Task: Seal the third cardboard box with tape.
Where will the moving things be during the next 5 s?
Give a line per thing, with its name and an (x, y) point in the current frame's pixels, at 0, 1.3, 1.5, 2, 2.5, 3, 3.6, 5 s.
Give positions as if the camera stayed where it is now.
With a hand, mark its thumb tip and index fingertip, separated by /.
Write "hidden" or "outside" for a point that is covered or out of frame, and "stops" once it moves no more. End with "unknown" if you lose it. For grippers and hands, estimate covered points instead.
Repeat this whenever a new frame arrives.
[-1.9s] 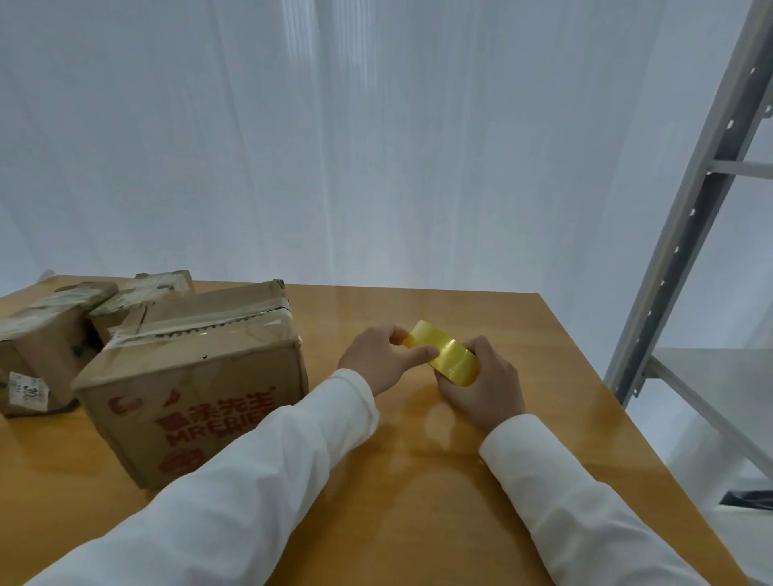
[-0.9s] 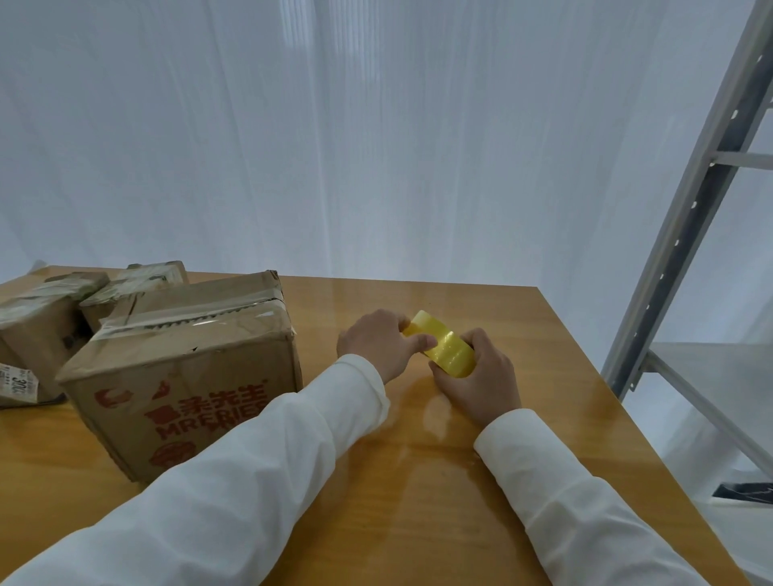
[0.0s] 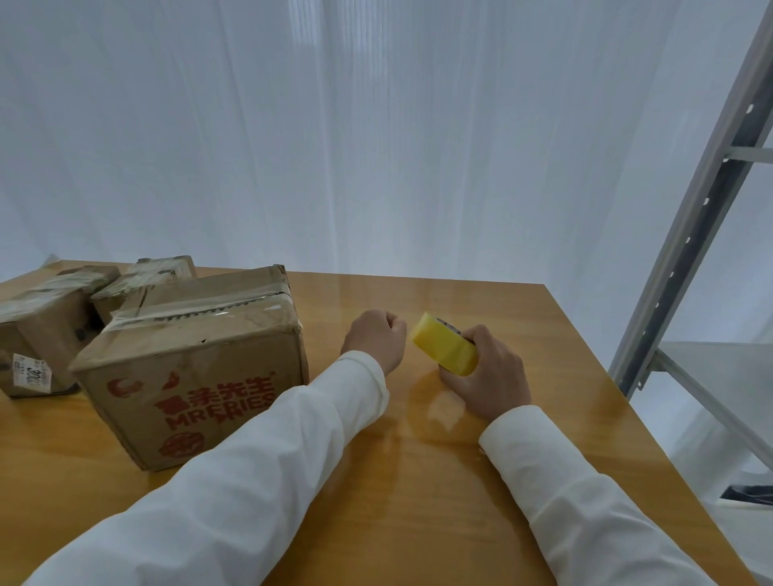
yellowish roll of clear packing tape: (444, 344) (443, 345) (439, 349) (446, 343) (442, 350) (355, 273) (244, 256) (225, 259)
left hand: (398, 319)/(402, 335) (410, 324)/(402, 341) (398, 326)/(395, 340) (406, 303)/(401, 313) (412, 317)/(412, 322) (288, 171)/(289, 176) (49, 316)/(37, 324) (132, 292)/(152, 305)
right hand: (439, 364)/(460, 343) (437, 368)/(457, 347) (432, 371)/(453, 350) (436, 362)/(459, 346) (430, 370)/(451, 348) (419, 241)/(405, 275) (169, 222)/(230, 248) (144, 227)/(197, 244)

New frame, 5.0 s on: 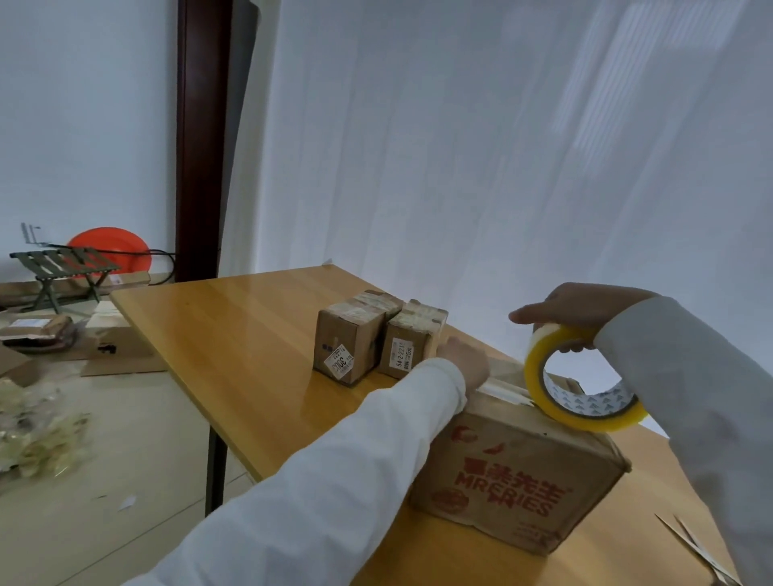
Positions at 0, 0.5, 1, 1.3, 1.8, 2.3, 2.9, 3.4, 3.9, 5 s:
yellowish roll of clear packing tape: (587, 376) (630, 442) (674, 508) (665, 510) (651, 529) (647, 539) (670, 534) (650, 538) (641, 537) (641, 537)
large cardboard box with red print: (517, 459) (517, 459) (525, 459) (524, 459) (520, 458) (525, 461) (539, 473) (539, 477) (543, 485) (541, 484)
black-handled scissors: (705, 557) (705, 557) (705, 557) (705, 557) (705, 557) (705, 557) (705, 557) (705, 557) (734, 583) (703, 427)

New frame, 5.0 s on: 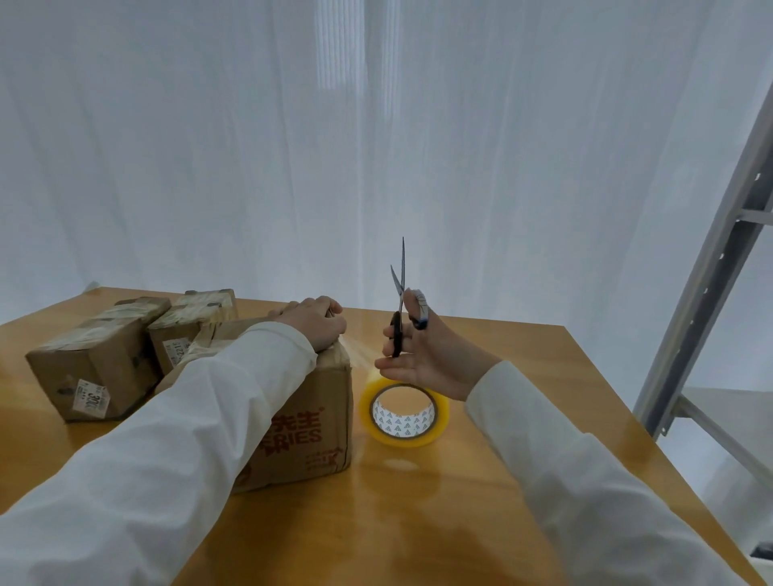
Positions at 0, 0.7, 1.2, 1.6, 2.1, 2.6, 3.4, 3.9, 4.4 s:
yellowish roll of clear packing tape: (403, 411) (406, 407) (398, 409) (377, 404) (377, 404) (377, 404) (377, 404) (377, 404) (370, 415)
black-handled scissors: (403, 302) (408, 303) (406, 305) (418, 316) (381, 401) (354, 390) (358, 380) (469, 395) (452, 419)
left hand: (337, 319)/(338, 305) (347, 332)/(344, 319) (347, 329)/(346, 318) (336, 310)/(339, 317) (329, 308)/(343, 312) (327, 308)/(342, 310) (357, 318)/(344, 317) unknown
right hand: (399, 294)/(382, 336) (409, 298)/(385, 345) (410, 294)/(392, 348) (420, 299)/(410, 360) (409, 380)/(385, 458) (381, 364)/(341, 437) (403, 357)/(363, 434) (481, 396)/(502, 407) (387, 380)/(407, 400)

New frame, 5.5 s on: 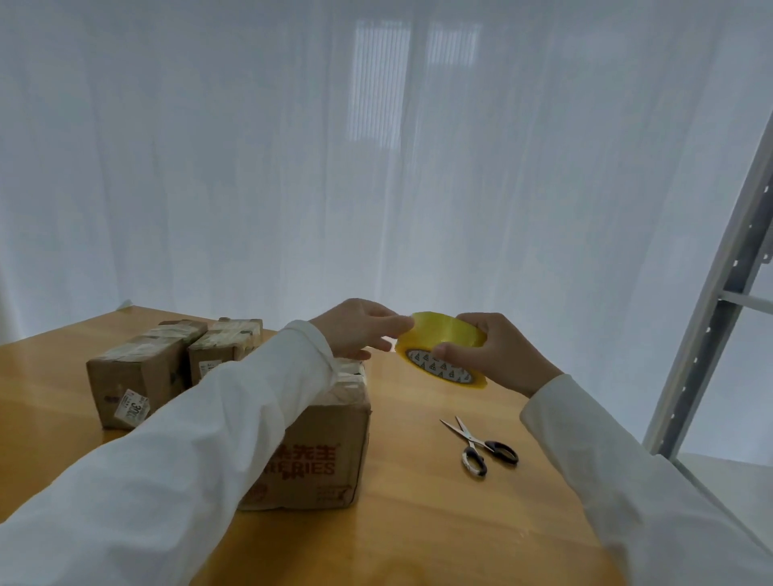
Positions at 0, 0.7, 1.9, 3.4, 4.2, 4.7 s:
yellowish roll of clear packing tape: (443, 349) (358, 313) (349, 326) (298, 329) (249, 352) (254, 356)
left hand: (412, 321)/(407, 328) (327, 280)/(328, 306) (344, 327)/(312, 337) (317, 381)/(311, 352) (266, 369)/(262, 371) (270, 367)/(261, 365)
right hand: (429, 349)/(446, 353) (364, 308)/(381, 324) (331, 362)/(355, 351) (337, 345)/(365, 346) (316, 309)/(319, 343) (320, 306)/(330, 337)

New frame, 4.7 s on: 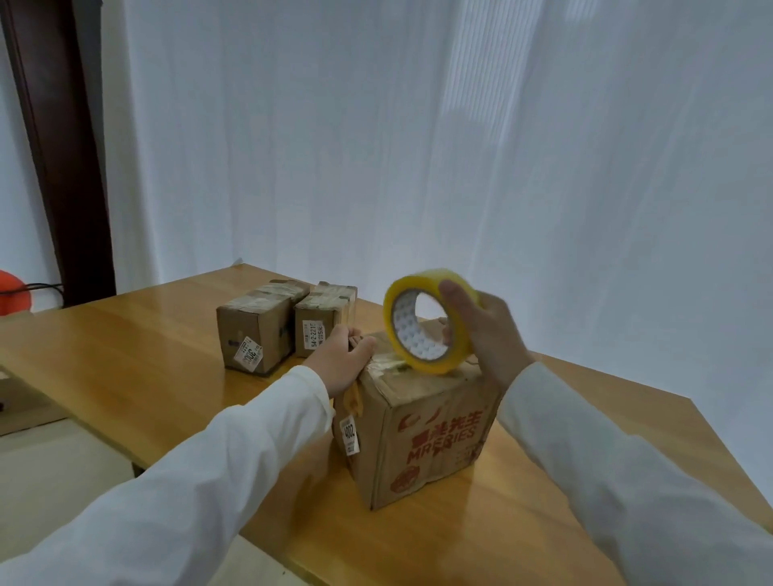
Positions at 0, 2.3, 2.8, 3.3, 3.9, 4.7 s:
yellowish roll of clear packing tape: (430, 321) hidden (469, 490) (464, 446) (453, 421) (460, 456)
large cardboard box with red print: (417, 417) (414, 405) (414, 405) (403, 388) (404, 369) (396, 379)
left hand: (374, 334)/(363, 331) (352, 300)/(351, 315) (343, 357)/(339, 347) (374, 335)/(353, 332) (401, 374)/(372, 316) (337, 314)/(341, 349)

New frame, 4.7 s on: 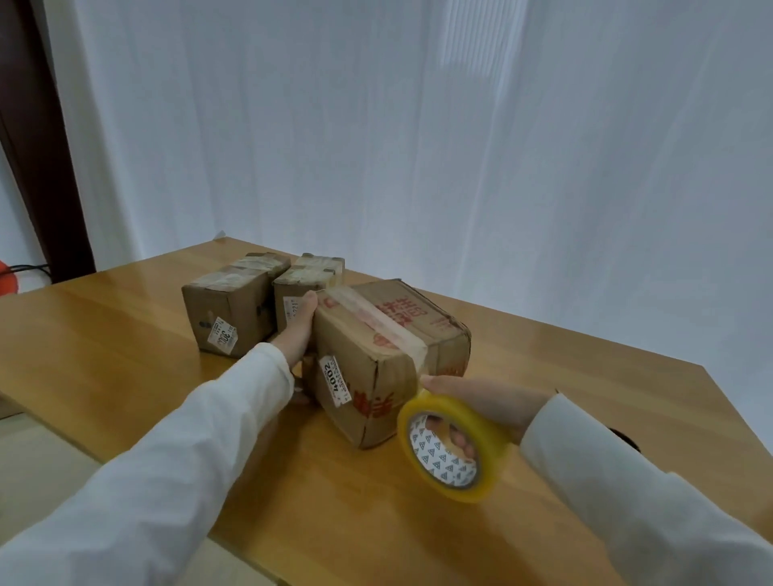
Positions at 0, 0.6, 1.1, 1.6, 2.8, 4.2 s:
yellowish roll of clear packing tape: (453, 446) (472, 448) (463, 446) (449, 409) (457, 374) (361, 285)
large cardboard box with red print: (384, 360) (386, 356) (382, 358) (378, 352) (355, 363) (329, 348)
left hand: (314, 290)/(323, 329) (380, 366)/(339, 285) (336, 284)/(299, 275) (308, 303)/(313, 321) (320, 279)/(321, 299) (302, 272)/(304, 275)
right hand: (418, 377)/(427, 432) (427, 378)/(450, 432) (421, 379)/(441, 430) (437, 363)/(429, 393) (383, 305)/(405, 336) (351, 210)/(347, 259)

